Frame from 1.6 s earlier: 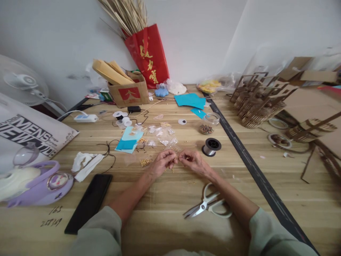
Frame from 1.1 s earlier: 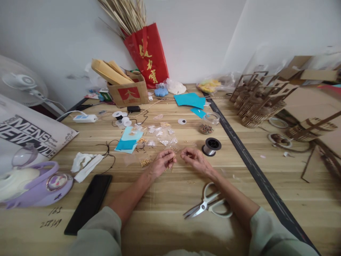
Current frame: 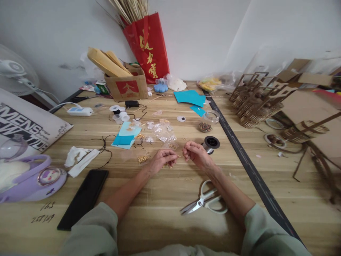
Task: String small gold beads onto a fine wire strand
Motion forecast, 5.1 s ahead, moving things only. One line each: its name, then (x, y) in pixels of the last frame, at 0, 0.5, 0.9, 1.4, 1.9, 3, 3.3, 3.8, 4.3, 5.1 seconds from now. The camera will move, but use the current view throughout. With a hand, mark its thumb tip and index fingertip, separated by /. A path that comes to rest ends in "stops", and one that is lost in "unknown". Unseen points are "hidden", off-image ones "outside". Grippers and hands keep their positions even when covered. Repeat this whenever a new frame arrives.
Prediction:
right hand: (186, 146)/(188, 149) (189, 144)/(191, 147) (191, 142)/(193, 146) (189, 144)/(191, 147) (188, 146)/(189, 149) (180, 155)/(181, 156) (180, 156)/(181, 155) (180, 158)/(181, 156) (179, 157)/(179, 157) (180, 153)/(180, 155)

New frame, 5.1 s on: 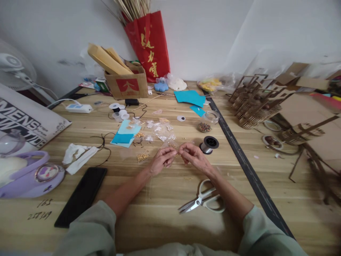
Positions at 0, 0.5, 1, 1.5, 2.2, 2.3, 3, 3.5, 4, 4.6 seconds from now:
white-handled scissors: (199, 201) (199, 201) (199, 201) (199, 201) (199, 201) (199, 201) (199, 201) (199, 201) (202, 200) (202, 172)
wire strand with gold beads: (177, 151) (179, 152) (179, 152) (180, 152) (179, 156) (179, 156) (176, 156) stops
left hand: (176, 153)/(177, 155) (179, 157)/(176, 158) (178, 156)/(176, 157) (178, 158)/(175, 158) (182, 161)/(179, 160) (183, 161)/(180, 160) (179, 154)/(176, 156) (175, 149)/(172, 152) stops
right hand: (180, 152)/(180, 154) (180, 151)/(181, 153) (185, 147)/(183, 145) (185, 145)/(182, 146) (180, 144)/(182, 153) (179, 144)/(180, 153) (178, 146)/(176, 137) (211, 188)/(203, 190) (216, 200)/(198, 195) (206, 184)/(198, 167)

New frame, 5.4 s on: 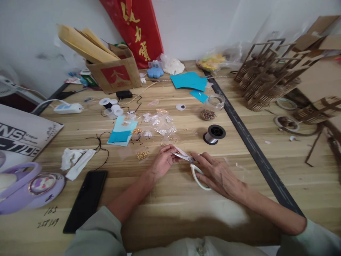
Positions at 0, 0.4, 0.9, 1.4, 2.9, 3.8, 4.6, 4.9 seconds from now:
white-handled scissors: (192, 161) (192, 160) (192, 161) (193, 161) (208, 175) stops
wire strand with gold beads: (176, 155) (176, 155) (176, 156) (177, 157) (182, 158) (186, 162) (183, 162) (183, 163)
left hand: (179, 150)/(176, 151) (179, 150)/(176, 152) (180, 151)/(177, 152) (181, 152)/(178, 153) (186, 152)/(183, 152) (188, 154)/(183, 153) (182, 155)/(179, 154) (181, 155)/(179, 154)
right hand: (196, 172)/(190, 155) (196, 172)/(190, 155) (196, 173)/(190, 157) (196, 174)/(190, 158) (218, 200)/(221, 180) (274, 251)/(279, 229) (286, 233)/(279, 238) (304, 228)/(306, 236)

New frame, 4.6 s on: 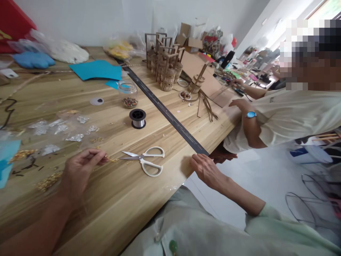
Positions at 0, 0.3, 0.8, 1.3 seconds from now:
right hand: (195, 163)/(194, 168) (201, 155)/(203, 158) (196, 165)/(197, 166) (196, 167)/(194, 167)

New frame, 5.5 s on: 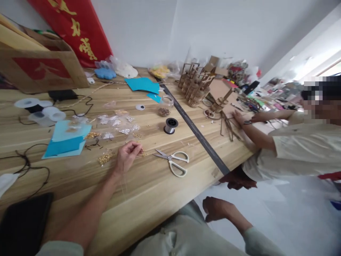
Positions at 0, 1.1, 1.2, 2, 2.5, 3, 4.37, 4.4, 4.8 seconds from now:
wire strand with gold beads: (143, 154) (138, 154) (135, 154) (132, 149) (133, 146) (133, 146) (139, 145) stops
left hand: (143, 146)/(141, 148) (139, 152)/(138, 154) (134, 152)/(134, 153) (120, 150)/(122, 151) (116, 152)/(115, 153) (114, 152)/(111, 153) (114, 151)/(113, 153) (114, 150)/(114, 154) (118, 151)/(115, 154)
right hand: (205, 220)/(205, 217) (141, 163)/(136, 150) (139, 162)/(135, 156) (141, 148)/(143, 152) (144, 144)/(146, 147) (145, 145)/(145, 146) (149, 142)/(149, 144) stops

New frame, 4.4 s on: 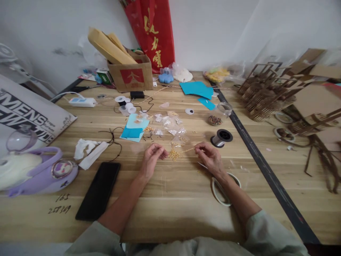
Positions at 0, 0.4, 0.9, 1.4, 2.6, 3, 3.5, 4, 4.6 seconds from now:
wire strand with gold beads: (186, 150) (185, 152) (185, 151) (185, 148) (184, 153) (175, 166) (164, 176) hidden hidden
left hand: (165, 148)/(163, 150) (168, 149)/(163, 151) (162, 146)/(160, 149) (160, 145)/(158, 147) (156, 143)/(154, 145) (160, 146)/(157, 147) (168, 148)/(166, 149) (185, 158)/(181, 159) (188, 163)/(184, 164)
right hand: (197, 150)/(195, 151) (196, 151)/(195, 152) (196, 151)/(195, 151) (197, 150)/(196, 151) (194, 156)/(194, 159) (191, 175)/(193, 174) (168, 194)/(168, 197) (168, 198)/(164, 190) (187, 160)/(186, 161)

